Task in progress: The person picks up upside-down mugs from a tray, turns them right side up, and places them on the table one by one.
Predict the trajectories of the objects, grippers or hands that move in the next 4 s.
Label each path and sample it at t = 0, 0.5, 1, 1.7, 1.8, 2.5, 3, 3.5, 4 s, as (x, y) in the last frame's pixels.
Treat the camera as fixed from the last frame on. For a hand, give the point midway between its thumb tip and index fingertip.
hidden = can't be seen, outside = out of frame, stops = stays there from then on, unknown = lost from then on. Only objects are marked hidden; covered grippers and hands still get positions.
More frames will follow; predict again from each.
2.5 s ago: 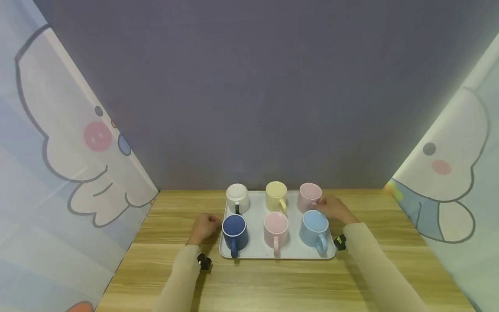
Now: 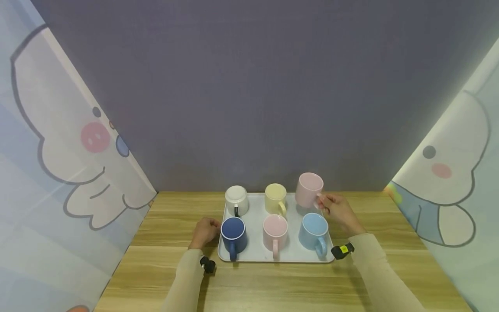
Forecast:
pink mug: (309, 189) (308, 187) (308, 186) (305, 181) (306, 181) (304, 182) (301, 183) (289, 181) (278, 185)
left hand: (216, 233) (217, 233) (216, 233) (217, 232) (217, 232) (216, 232) (215, 226) (241, 196) (271, 202)
right hand: (321, 201) (322, 200) (321, 198) (321, 194) (321, 195) (318, 196) (314, 197) (302, 197) (291, 202)

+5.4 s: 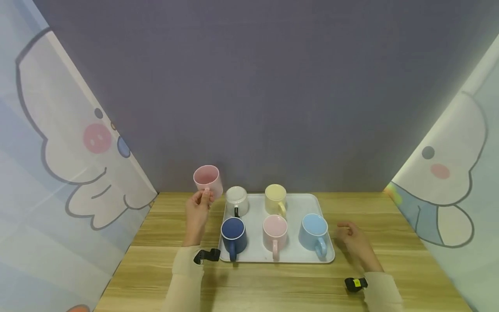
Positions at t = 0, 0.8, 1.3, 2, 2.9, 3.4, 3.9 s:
pink mug: (208, 182) (208, 196) stops
left hand: (207, 194) (205, 207) (207, 207) (213, 206) (235, 216) (230, 211) (229, 205)
right hand: (341, 231) (330, 239) stops

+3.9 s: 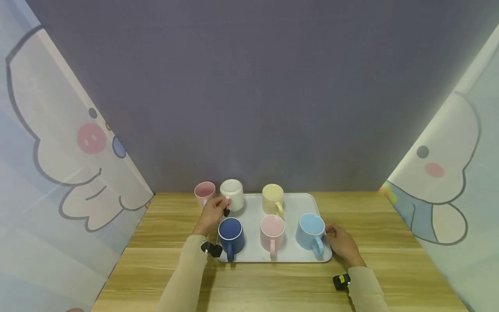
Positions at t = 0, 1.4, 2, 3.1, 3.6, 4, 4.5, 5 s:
white mug with black handle: (232, 195) (238, 181) (241, 178) (259, 183) (266, 187) (269, 186) (295, 185) (326, 189)
left hand: (226, 206) (231, 192) (229, 191) (249, 200) (256, 204) (263, 207) (219, 209) (214, 233)
right hand: (328, 238) (328, 238) (328, 238) (279, 205) (278, 206) (282, 206) (303, 204) (331, 205)

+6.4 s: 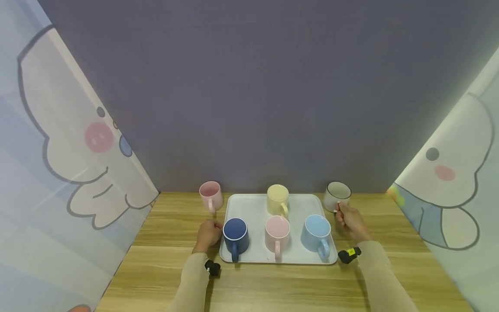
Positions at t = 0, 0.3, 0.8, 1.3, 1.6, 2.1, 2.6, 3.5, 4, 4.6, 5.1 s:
light blue mug: (316, 233) (316, 233) (316, 233) (316, 233) (316, 236) (313, 231) (311, 219) (310, 203) (303, 203) (296, 196) (294, 197)
right hand: (341, 210) (342, 209) (337, 231) (325, 251) (323, 251) (325, 245) (322, 231) (323, 215) (322, 214) (317, 214) (313, 215)

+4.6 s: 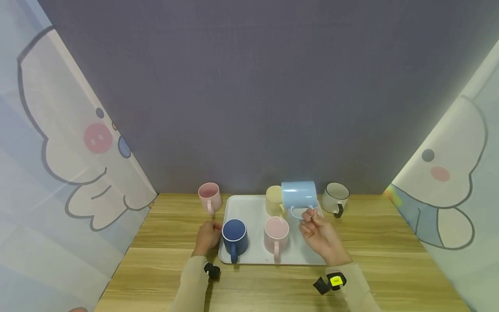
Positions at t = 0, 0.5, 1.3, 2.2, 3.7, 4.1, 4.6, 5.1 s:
light blue mug: (299, 194) (297, 195) (287, 194) (279, 196) (188, 202) stops
left hand: (217, 235) (218, 235) (268, 215) (273, 218) (183, 214) (186, 218) (187, 216) (205, 226)
right hand: (316, 215) (312, 215) (301, 215) (289, 220) (332, 241) stops

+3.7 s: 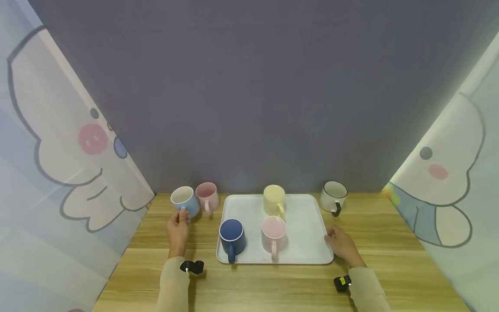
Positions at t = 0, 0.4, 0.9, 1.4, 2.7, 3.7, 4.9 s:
dark blue mug: (232, 237) (232, 237) (232, 237) (232, 237) (233, 231) (235, 195) (244, 192)
left hand: (180, 215) (184, 218) (184, 217) (203, 226) (232, 251) (234, 210) (232, 209)

